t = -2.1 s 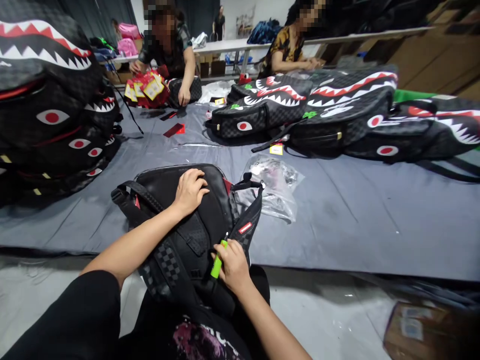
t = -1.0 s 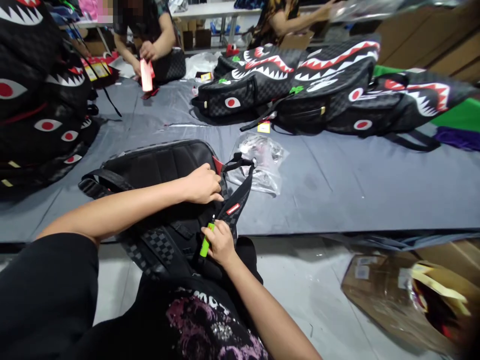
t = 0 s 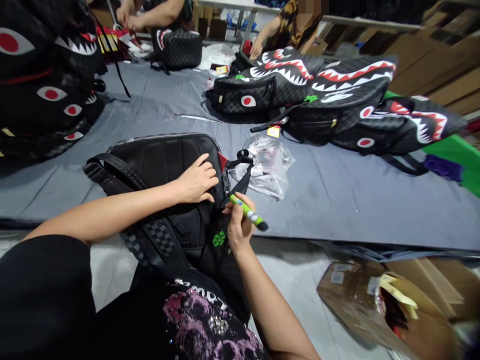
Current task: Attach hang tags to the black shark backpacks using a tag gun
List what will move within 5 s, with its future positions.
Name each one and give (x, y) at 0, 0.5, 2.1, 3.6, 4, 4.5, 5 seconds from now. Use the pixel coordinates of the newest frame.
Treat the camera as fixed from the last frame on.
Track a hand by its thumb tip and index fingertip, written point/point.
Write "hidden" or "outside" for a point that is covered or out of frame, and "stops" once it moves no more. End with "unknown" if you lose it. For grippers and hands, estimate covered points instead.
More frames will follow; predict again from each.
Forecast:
black checkered shark backpack: (169, 203) (164, 198) (162, 193) (144, 212) (136, 239) (183, 256) (186, 228)
green pen-shaped tool: (248, 212) (241, 199) (237, 188) (241, 203) outside (216, 244) (204, 230)
left hand: (214, 200)/(213, 184) (213, 199)/(210, 189) (213, 196)/(209, 187) (199, 210)/(190, 203) (220, 265)/(200, 248) (185, 203)/(192, 177) (198, 191)/(209, 164)
right hand: (235, 205)/(235, 194) (227, 189)/(225, 194) (225, 182)/(221, 190) (220, 196)/(217, 203) (300, 292)/(282, 251) (204, 224)/(201, 211) (194, 220)/(191, 210)

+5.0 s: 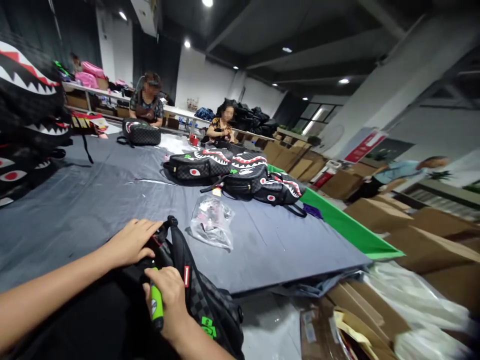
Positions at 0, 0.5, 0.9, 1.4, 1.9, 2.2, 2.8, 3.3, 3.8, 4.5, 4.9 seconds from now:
black checkered shark backpack: (135, 305) (137, 304) (140, 307) (125, 313) (125, 313) (127, 311) (129, 305) (135, 300) (134, 305) (136, 312) (134, 313)
green pen-shaped tool: (156, 300) (156, 303) (175, 265) (162, 245) (164, 248) (163, 250) (163, 250) (163, 251) (161, 252) (169, 247) (168, 246)
right hand: (145, 290)/(143, 277) (149, 287)/(145, 276) (164, 261)/(171, 240) (155, 267)/(161, 230) (159, 265)/(162, 230) (161, 265)/(162, 231) (159, 266)/(162, 232) (160, 265)/(162, 230) (162, 263)/(161, 232) (168, 258)/(163, 230) (165, 258)/(162, 231)

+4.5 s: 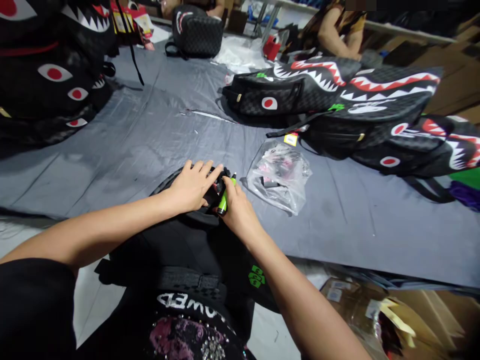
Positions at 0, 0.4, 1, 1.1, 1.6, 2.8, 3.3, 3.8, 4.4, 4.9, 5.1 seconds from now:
black checkered shark backpack: (191, 245) (190, 245) (186, 241) (188, 241) (185, 239) (179, 236) (179, 236) (175, 235) stops
green pen-shaped tool: (226, 197) (225, 196) (231, 215) (228, 211) (225, 221) (216, 222) (218, 223) (221, 221) (219, 221) (218, 222) (214, 217)
left hand: (209, 201)/(221, 166) (209, 207)/(229, 163) (211, 203)/(223, 165) (211, 203)/(224, 165) (210, 200)/(223, 164) (212, 195)/(223, 168) (214, 197)/(223, 169) (213, 195)/(223, 169) (212, 194)/(222, 169) (211, 192)/(220, 171) (209, 190)/(218, 171)
right hand: (223, 208)/(222, 177) (220, 207)/(220, 178) (219, 215)/(218, 212) (216, 215)/(212, 211) (216, 220)/(208, 215) (205, 217)/(205, 212) (206, 217)/(206, 212) (208, 218)/(208, 214) (207, 216)/(207, 211) stops

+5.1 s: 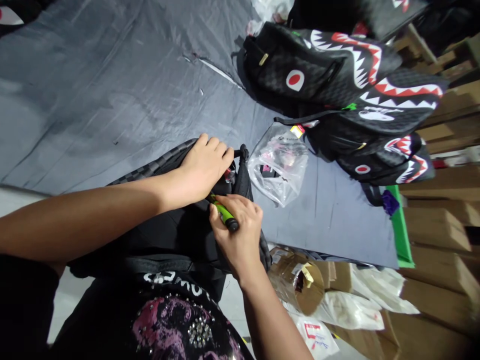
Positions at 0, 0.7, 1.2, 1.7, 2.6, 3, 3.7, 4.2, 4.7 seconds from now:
black checkered shark backpack: (171, 223) (179, 216) (187, 229) (182, 273) (184, 261) (170, 262) (167, 261) (168, 257) (168, 255)
green pen-shaped tool: (224, 214) (221, 212) (226, 228) (169, 274) (181, 234) (168, 226) (162, 227) (159, 223) (159, 224)
left hand: (217, 177)/(232, 154) (214, 184)/(231, 151) (206, 206)/(239, 157) (120, 226)/(150, 154) (137, 193)/(141, 129) (139, 186)/(141, 129) (138, 183)/(142, 131) stops
right hand: (215, 210)/(214, 204) (217, 207)/(213, 202) (223, 224)/(216, 224) (166, 266)/(166, 270) (167, 231)/(168, 218) (152, 225)/(153, 214) (152, 223)/(148, 209) stops

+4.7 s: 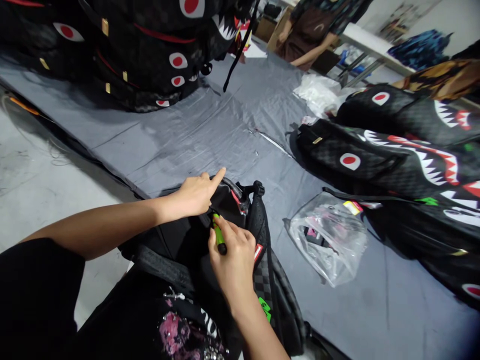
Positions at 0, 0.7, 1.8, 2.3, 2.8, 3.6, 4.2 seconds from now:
black checkered shark backpack: (214, 265) (200, 258) (228, 233) (213, 236) (206, 255) (234, 311) (214, 267)
green pen-shaped tool: (218, 234) (219, 233) hidden hidden (341, 272) (322, 320) hidden
black and pink hang tag: hidden hidden hidden (310, 241) (327, 250) (282, 265) hidden
left hand: (207, 200)/(222, 169) (209, 198)/(221, 169) (208, 197)/(221, 169) (213, 204)/(225, 169) (209, 208)/(223, 172) (274, 265)/(268, 257) (194, 215)/(189, 192)

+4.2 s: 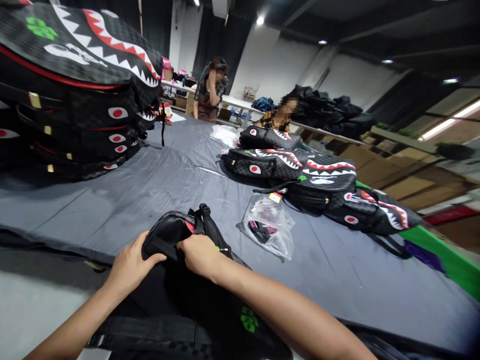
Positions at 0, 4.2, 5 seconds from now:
black checkered shark backpack: (83, 70) (181, 234) (195, 255)
green pen-shaped tool: hidden (275, 317) (260, 262)
left hand: (161, 249)/(152, 232) (134, 242)/(137, 246) (203, 301)/(214, 281)
right hand: (188, 253)/(180, 252) (265, 309)/(251, 293) (247, 264)/(247, 250)

